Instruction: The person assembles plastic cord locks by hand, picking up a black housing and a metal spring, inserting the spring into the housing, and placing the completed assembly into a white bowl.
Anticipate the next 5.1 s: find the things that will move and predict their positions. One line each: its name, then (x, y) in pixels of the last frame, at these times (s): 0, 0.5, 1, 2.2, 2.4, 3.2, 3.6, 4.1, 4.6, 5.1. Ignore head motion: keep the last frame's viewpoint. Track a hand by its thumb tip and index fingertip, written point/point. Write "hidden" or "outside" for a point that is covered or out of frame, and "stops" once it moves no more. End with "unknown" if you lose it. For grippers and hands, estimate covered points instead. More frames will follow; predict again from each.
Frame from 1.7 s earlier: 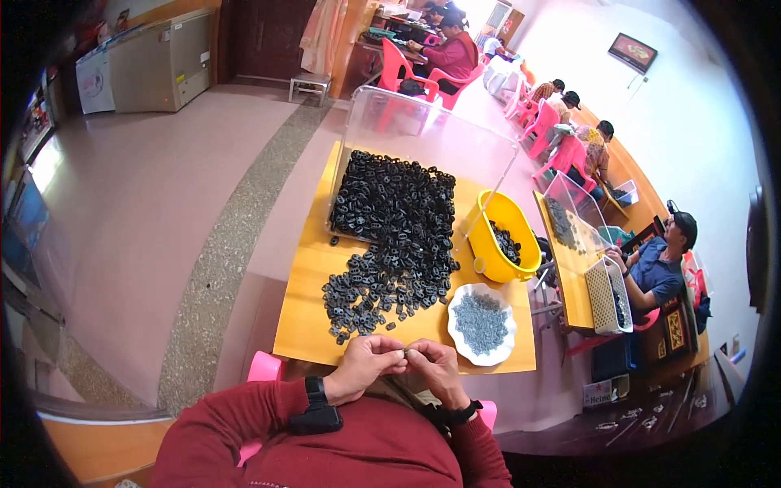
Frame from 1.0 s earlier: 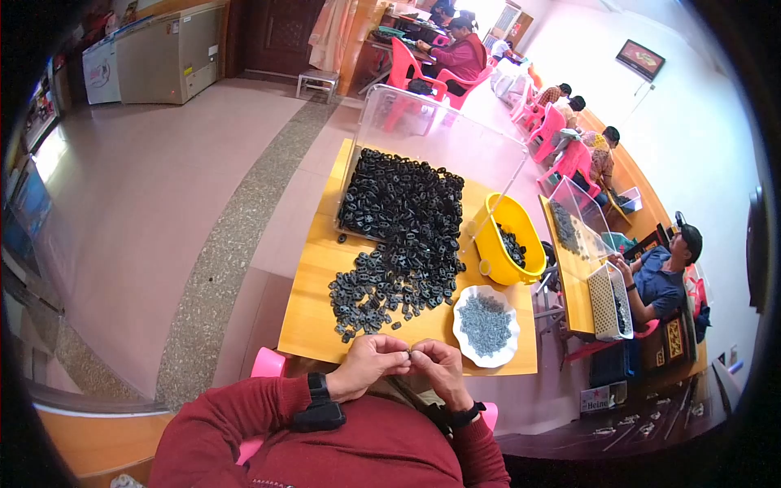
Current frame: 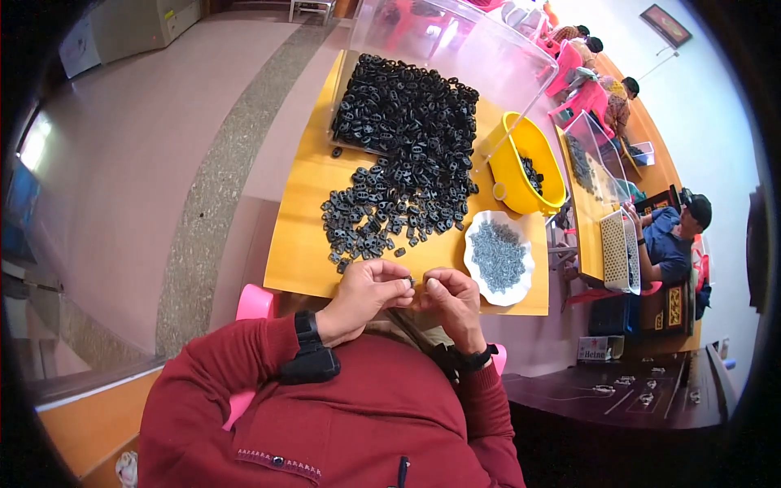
small black cord lock plunger: (411, 282) (405, 279) (381, 248) (349, 217) (348, 218) (363, 231) (375, 242) (385, 252) stops
black oval cord lock housing: hidden hidden hidden (392, 199) (394, 202) (402, 228) (395, 247) (391, 251) (407, 249) (386, 251)
left hand: (406, 281)/(407, 277) (402, 280)/(402, 273) (373, 252)/(373, 243) (341, 223)/(339, 213) (344, 223)/(342, 214) (359, 236)/(357, 228) (368, 244)/(369, 239) (384, 260)/(384, 247) (379, 253)/(378, 243) (378, 254)/(377, 245)
right hand: (431, 281)/(425, 278) (432, 280)/(428, 276) (405, 265)/(407, 253) (396, 209)/(398, 193) (397, 210)/(398, 195) (407, 230)/(409, 222) (401, 248)/(398, 238) (399, 257)/(394, 255) (417, 242)/(413, 242) (386, 267)/(387, 251)

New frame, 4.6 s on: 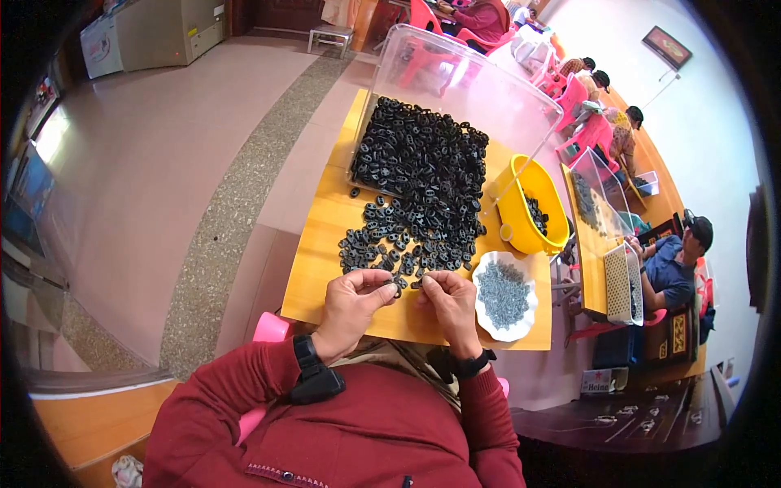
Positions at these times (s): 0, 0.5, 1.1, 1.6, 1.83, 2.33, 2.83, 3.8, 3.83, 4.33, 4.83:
small black cord lock plunger: (393, 283) (393, 284) (398, 293) (402, 298) (401, 298) (404, 299) (406, 304) stops
black oval cord lock housing: (417, 284) (398, 286) (403, 296) (412, 296) (421, 296) (421, 298) (419, 300) (418, 303) stops
left hand: (392, 288)/(391, 278) (391, 289)/(390, 280) (393, 294)/(391, 284) (396, 297)/(397, 290) (397, 298)/(399, 292) (399, 301)/(402, 296) (400, 304)/(403, 296) (403, 305)/(405, 302) stops
right hand: (427, 279)/(423, 279) (398, 301)/(399, 286) (404, 302)/(400, 291) (418, 299)/(414, 293) (427, 301)/(425, 290) (428, 303)/(421, 289) (426, 305)/(419, 291) (425, 309)/(417, 294) stops

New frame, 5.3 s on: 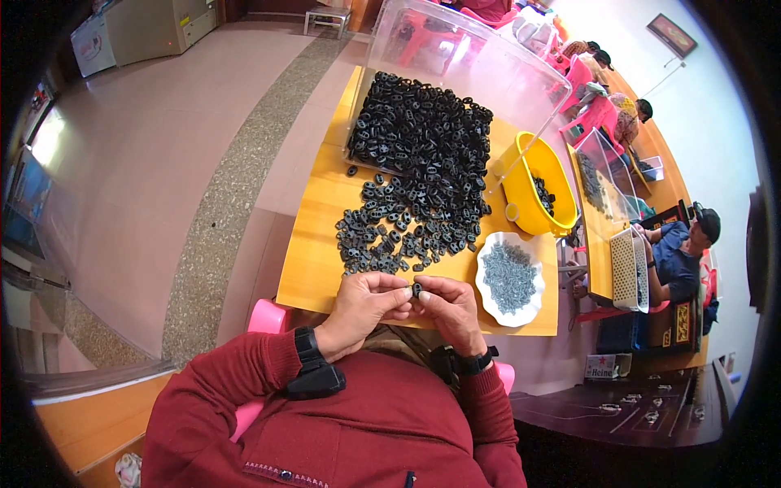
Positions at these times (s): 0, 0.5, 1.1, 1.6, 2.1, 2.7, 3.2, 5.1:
small black cord lock plunger: (412, 290) (414, 291) (415, 294) (421, 303) (424, 308) (422, 297) (429, 312) hidden
black oval cord lock housing: (416, 289) (417, 290) (419, 293) (424, 300) (427, 306) (423, 296) (432, 311) hidden
left hand: (406, 289)/(408, 286) (406, 290)/(407, 286) (409, 295)/(410, 293) (416, 303)/(417, 303) (418, 309)/(417, 310) (420, 300)/(419, 298) (425, 317)/(424, 313) (412, 296)/(413, 296)
right hand: (424, 295)/(416, 278) (424, 294)/(416, 279) (425, 299)/(418, 284) (428, 309)/(421, 295) (431, 315)/(422, 304) (430, 304)/(420, 290) (437, 321)/(427, 308) (426, 286)/(426, 280)

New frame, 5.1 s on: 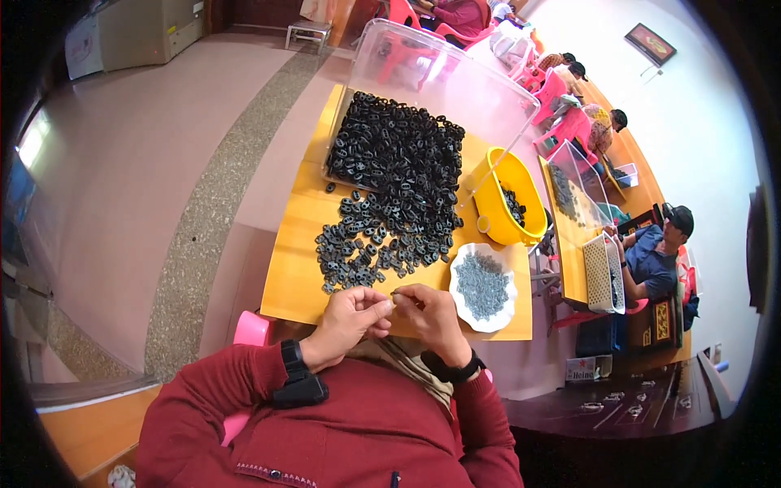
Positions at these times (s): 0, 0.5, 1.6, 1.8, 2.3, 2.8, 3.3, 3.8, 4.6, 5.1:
small black cord lock plunger: (393, 296) (395, 312) (398, 320) (396, 321) (396, 323) (397, 324) (396, 321) (411, 325) (404, 316) (408, 313)
small metal spring: hidden hidden hidden hidden hidden (477, 290) (486, 287) (415, 324) hidden hidden
left hand: (389, 306)/(390, 306) (390, 311)/(391, 312) (393, 322)/(395, 316) (392, 324)/(392, 318) (392, 325)/(392, 318) (393, 324)/(394, 321) (391, 321)/(394, 317) (405, 325)/(411, 321) (400, 314)/(402, 321) (402, 308)/(406, 316)
right hand: (402, 297)/(401, 291) (400, 317)/(394, 313) (471, 301)/(472, 298) (475, 303)/(479, 296) (472, 294)/(472, 294) (480, 293)/(480, 290) (484, 292)/(480, 293) (419, 324)/(413, 324) (410, 317)/(407, 318) (417, 314)/(416, 313)

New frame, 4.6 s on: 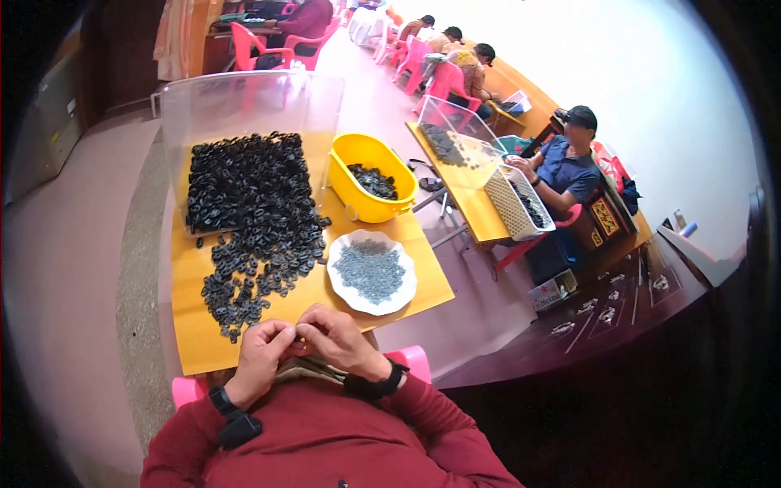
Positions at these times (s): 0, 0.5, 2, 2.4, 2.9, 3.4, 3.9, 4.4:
small black cord lock plunger: (297, 329) (298, 325) (301, 324) (302, 325) (300, 327) (299, 324) (286, 322) (281, 319)
small metal spring: hidden hidden (304, 322) (305, 323) (302, 325) (301, 323) (288, 319) (285, 315)
left hand: (292, 329)/(299, 334) (291, 323)/(299, 328) (292, 324)/(295, 319) (293, 324)/(295, 320) (293, 325)/(295, 321) (291, 325)/(292, 321) (281, 323)/(281, 319) (277, 322)/(276, 317)
right hand: (301, 328)/(301, 330) (305, 323)/(305, 323) (310, 319)/(307, 321) (311, 320)/(307, 321) (307, 324)/(305, 325) (307, 321)/(304, 321) (308, 285)/(308, 273) (280, 270)/(278, 259)

